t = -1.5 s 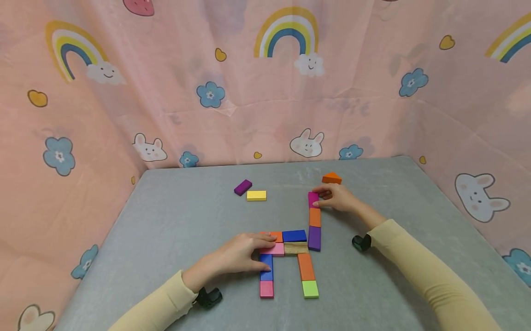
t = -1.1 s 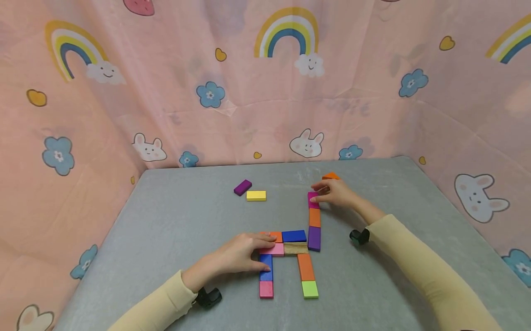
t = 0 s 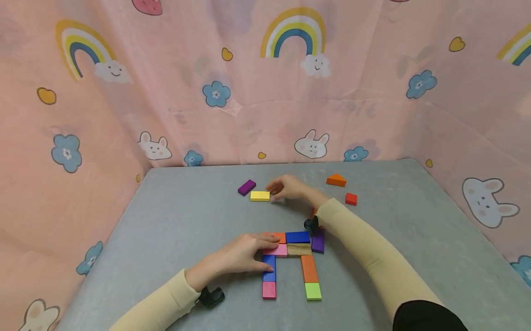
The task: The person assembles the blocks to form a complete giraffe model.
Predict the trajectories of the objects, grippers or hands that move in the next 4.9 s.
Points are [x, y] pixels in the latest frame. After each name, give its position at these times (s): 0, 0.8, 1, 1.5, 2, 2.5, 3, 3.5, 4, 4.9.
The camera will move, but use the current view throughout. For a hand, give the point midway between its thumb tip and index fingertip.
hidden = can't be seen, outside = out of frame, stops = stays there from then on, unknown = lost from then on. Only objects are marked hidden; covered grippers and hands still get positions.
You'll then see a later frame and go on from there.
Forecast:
yellow rectangular block: [260, 196] [260, 199] [260, 199] [262, 196] [298, 183] [314, 184] stops
right hand: [276, 194] [269, 196] [267, 198] [269, 193] [304, 182] [320, 183] stops

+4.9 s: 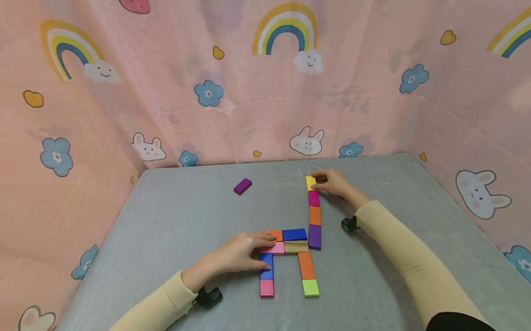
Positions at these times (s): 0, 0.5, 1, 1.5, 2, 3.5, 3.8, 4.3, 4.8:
small red square block: [346, 195] [346, 195] [346, 195] [347, 195] [340, 173] [310, 173] stops
right hand: [318, 181] [325, 177] [355, 192] [354, 194] [348, 174] [319, 171] [319, 171] [320, 167] [339, 171]

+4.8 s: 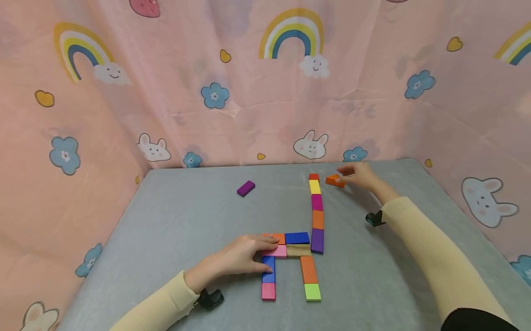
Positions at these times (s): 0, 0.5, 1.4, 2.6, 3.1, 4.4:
right hand: [343, 175] [344, 180] [340, 175] [335, 180] [323, 223] [323, 224]

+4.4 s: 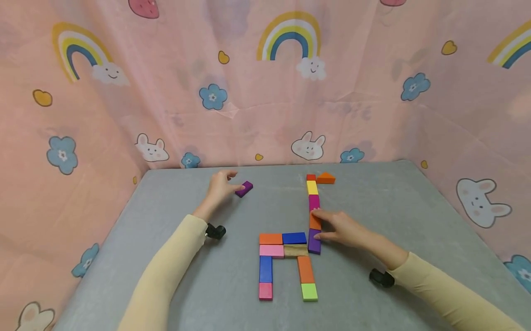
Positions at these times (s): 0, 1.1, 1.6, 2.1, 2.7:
purple rectangular block: [244, 188] [244, 188] [247, 189] [244, 229] [246, 242]
left hand: [248, 180] [251, 189] [252, 192] [250, 232] [252, 244]

